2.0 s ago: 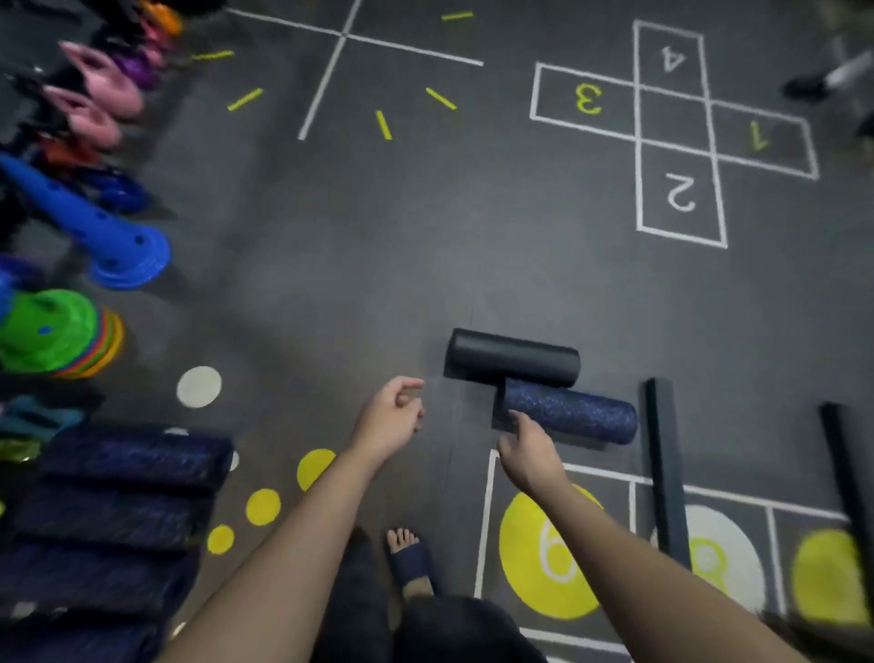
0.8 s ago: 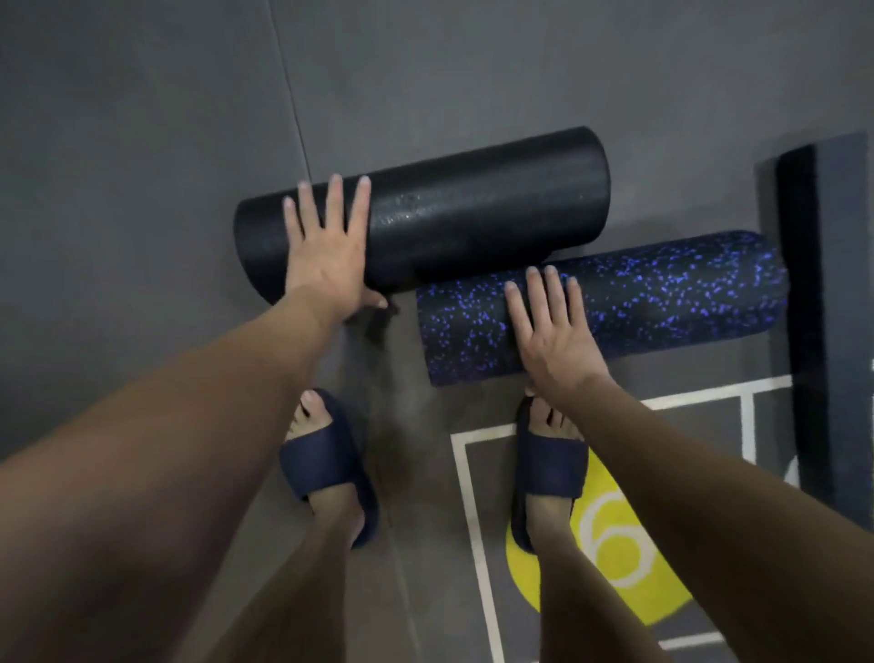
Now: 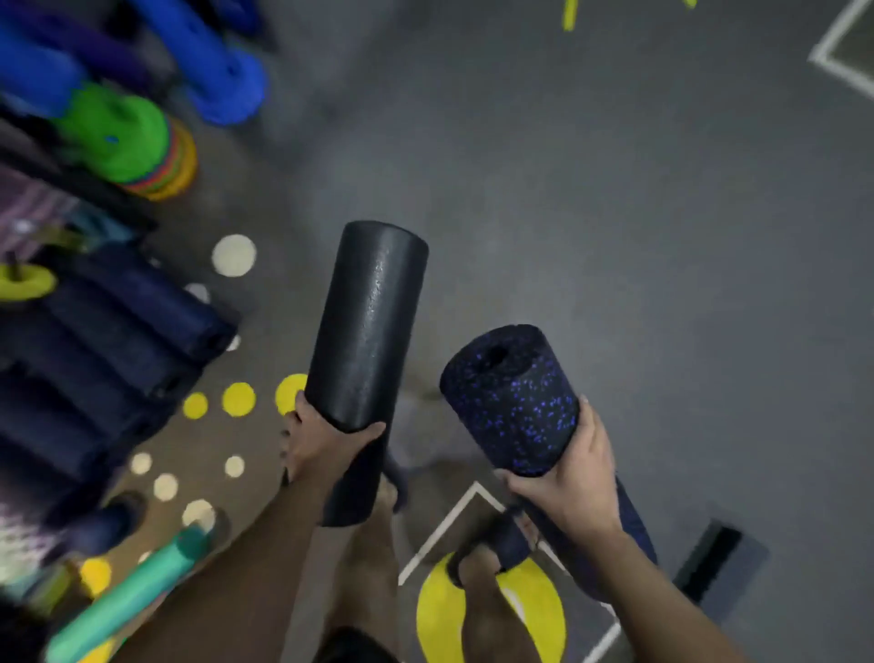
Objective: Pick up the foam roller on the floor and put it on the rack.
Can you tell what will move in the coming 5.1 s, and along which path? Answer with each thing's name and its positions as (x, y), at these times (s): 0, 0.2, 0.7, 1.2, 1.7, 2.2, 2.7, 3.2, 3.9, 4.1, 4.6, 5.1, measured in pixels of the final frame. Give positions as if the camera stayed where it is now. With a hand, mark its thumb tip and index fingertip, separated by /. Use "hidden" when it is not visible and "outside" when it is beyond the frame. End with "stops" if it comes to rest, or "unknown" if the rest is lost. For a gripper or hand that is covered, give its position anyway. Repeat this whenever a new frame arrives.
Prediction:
plain black foam roller: (362, 366) (203, 370) outside outside outside (12, 376) outside outside outside outside (14, 369) outside
blue-speckled foam roller: (546, 451) (405, 388) (96, 405) (18, 338) (62, 298) (69, 302) outside outside outside outside (21, 307) outside
left hand: (387, 428)/(305, 392) (260, 430)/(197, 433) (11, 520)/(3, 567) outside outside (55, 402)/(57, 391) outside outside outside outside (46, 363)/(25, 401) outside
right hand: (501, 475)/(579, 404) (369, 423)/(439, 314) (33, 410)/(102, 329) outside/(5, 276) (60, 331)/(83, 309) (83, 338)/(82, 318) outside outside outside outside/(10, 293) (43, 348)/(94, 288) outside/(9, 314)

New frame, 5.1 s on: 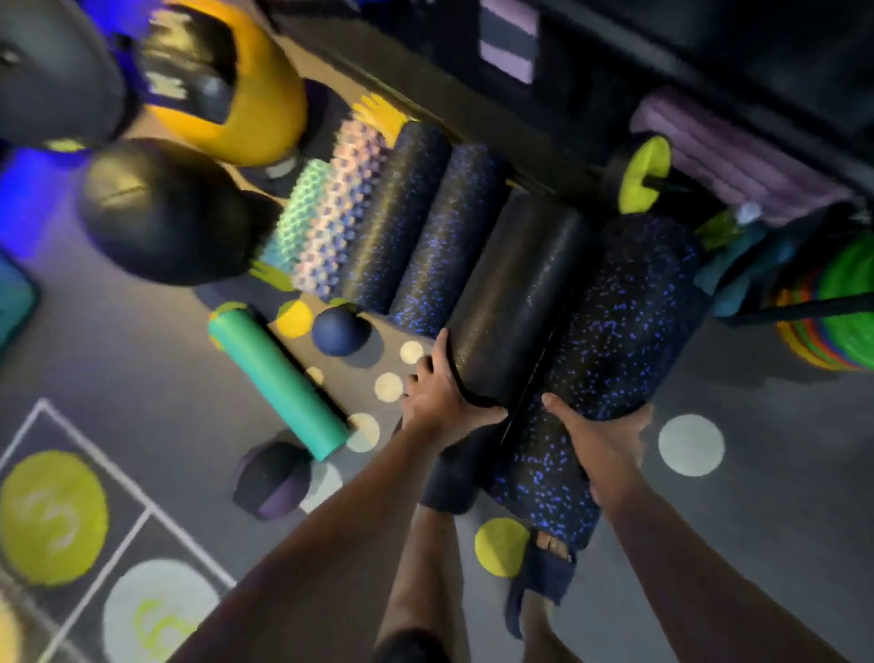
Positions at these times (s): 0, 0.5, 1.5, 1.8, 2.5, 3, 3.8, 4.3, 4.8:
blue-speckled foam roller: (601, 376) outside hidden hidden outside outside outside outside hidden
left hand: (509, 415)/(443, 330) outside unknown
right hand: (543, 397)/(643, 404) outside unknown

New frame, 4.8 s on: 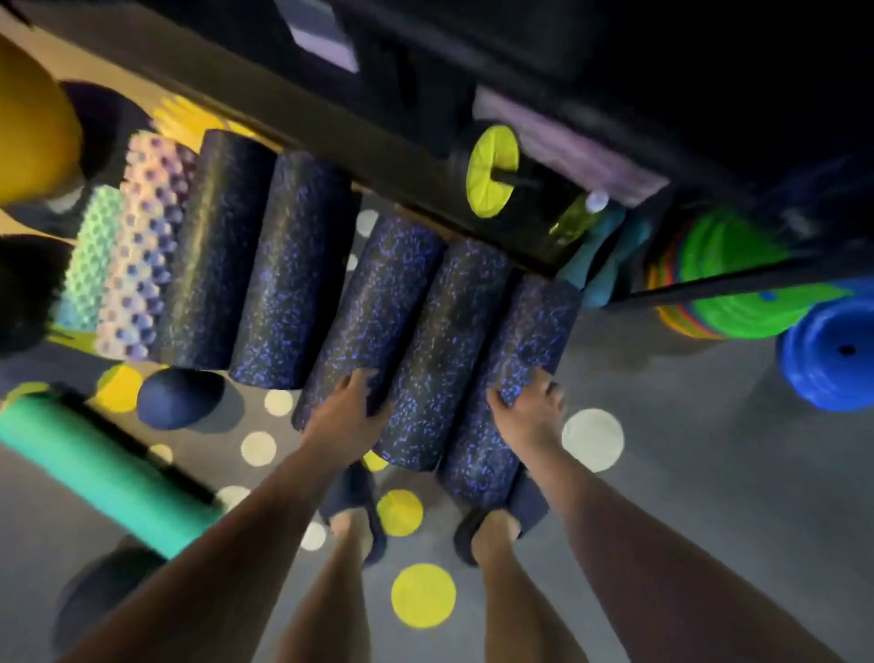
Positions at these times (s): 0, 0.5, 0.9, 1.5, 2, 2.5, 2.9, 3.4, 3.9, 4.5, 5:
blue-speckled foam roller: (509, 390) (514, 389) (521, 455) outside outside outside hidden hidden hidden outside outside
blue-speckled foam roller: (441, 355) (445, 351) (367, 400) outside outside outside outside stops
blue-speckled foam roller: (369, 325) (369, 325) (369, 325) (369, 325) (369, 325) (369, 325) (369, 325) (376, 331) (357, 336) (1, 26) outside
blue-speckled foam roller: (292, 271) (292, 271) (292, 271) (292, 271) (292, 271) (292, 271) (292, 271) (300, 267) (273, 306) outside outside
left hand: (389, 404)/(372, 381) (458, 412)/(407, 345) (400, 454)/(305, 354) unknown
right hand: (488, 394)/(535, 375) (471, 407)/(549, 400) (457, 474)/(586, 435) unknown

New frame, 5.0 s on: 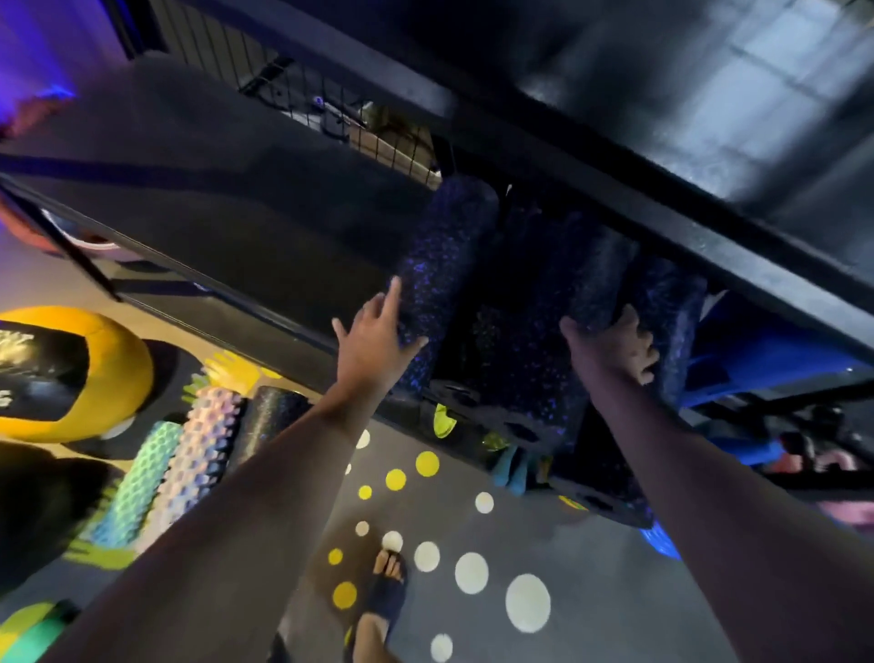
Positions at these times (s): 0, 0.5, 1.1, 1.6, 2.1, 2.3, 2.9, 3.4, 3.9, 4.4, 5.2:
blue-speckled foam roller: (440, 284) (422, 298) stops
dark speckled foam roller: (266, 424) (266, 424) (266, 424) (248, 461) (246, 481) (217, 521) (201, 394) (328, 271) (320, 247) outside hidden
teal foam roller: (34, 640) (34, 640) (34, 640) outside outside outside outside (11, 371) (34, 339) outside hidden
left hand: (422, 341)/(388, 281) (362, 403)/(366, 382) (115, 627)/(105, 609) (124, 644)/(59, 662) outside outside outside (98, 365)/(42, 295) (107, 318)/(68, 269) outside outside
right hand: (568, 318)/(633, 311) (470, 362)/(482, 331) (236, 529)/(268, 501) (194, 530)/(261, 514) (200, 545)/(269, 511) (163, 578)/(252, 528) (111, 476)/(267, 418) (279, 279)/(368, 272) (310, 290)/(348, 300) outside unknown

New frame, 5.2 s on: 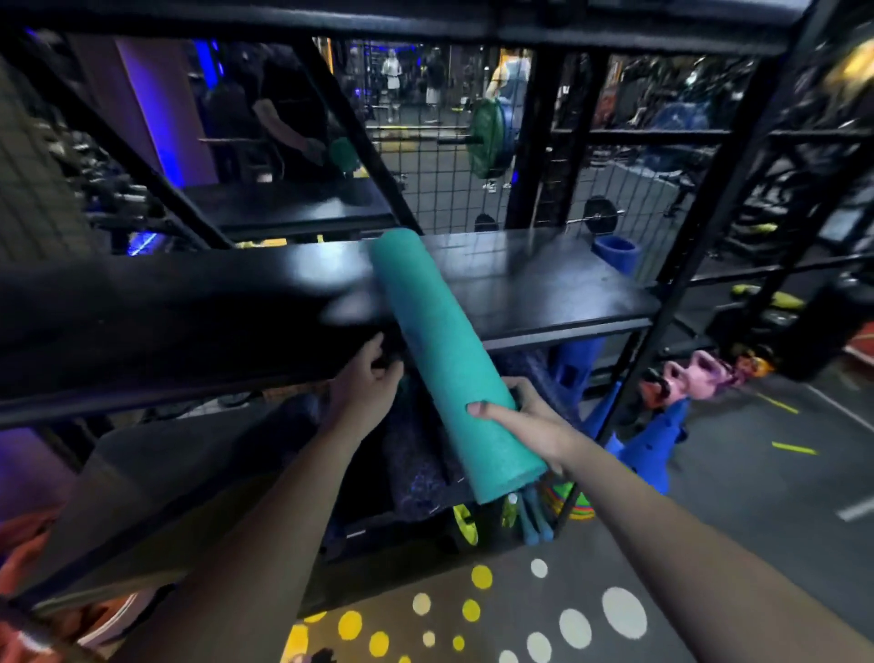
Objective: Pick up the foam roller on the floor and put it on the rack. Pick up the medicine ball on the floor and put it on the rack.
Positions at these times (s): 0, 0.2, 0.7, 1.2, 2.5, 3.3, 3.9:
teal foam roller: (455, 362) (522, 306) (564, 261) (552, 259) hidden hidden hidden
left hand: (404, 363)/(384, 337) (432, 350)/(427, 325) (449, 353)/(432, 324) (446, 345)/(433, 323) outside outside outside
right hand: (469, 412)/(491, 393) (516, 346)/(547, 334) (552, 295)/(578, 267) (534, 286)/(544, 260) outside outside outside

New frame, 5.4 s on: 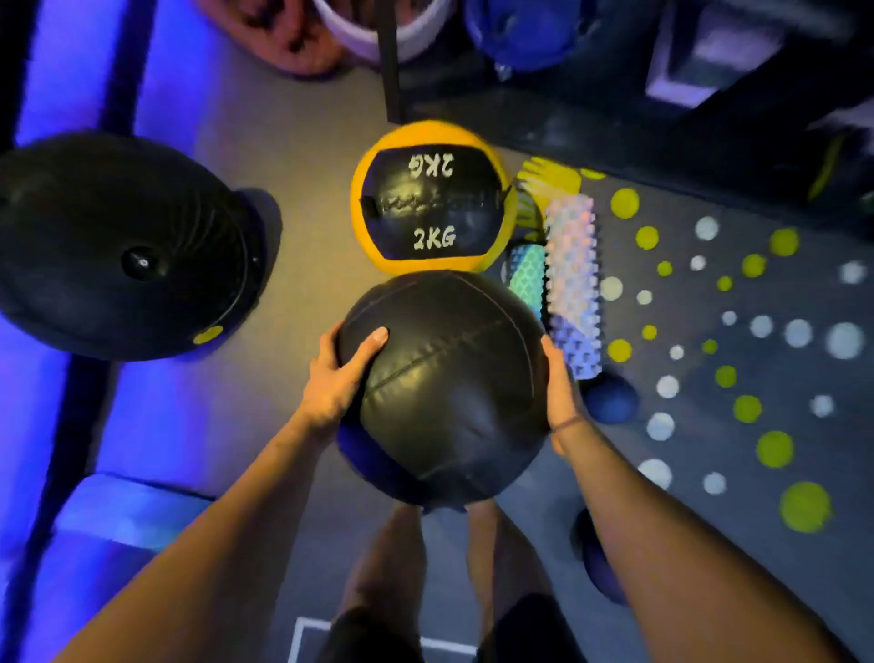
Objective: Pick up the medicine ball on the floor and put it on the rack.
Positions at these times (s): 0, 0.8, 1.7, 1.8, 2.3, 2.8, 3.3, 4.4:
black medicine ball: (441, 390) outside outside outside outside outside outside hidden
yellow and black 2KG medicine ball: (433, 200) (433, 200) (433, 200) (433, 200) (433, 200) (433, 200) (433, 200) (459, 150)
left hand: (385, 331)/(358, 320) outside outside outside outside outside outside (389, 47)/(381, 79)
right hand: (542, 335)/(538, 339) outside outside outside outside outside outside (560, 98)/(548, 128)

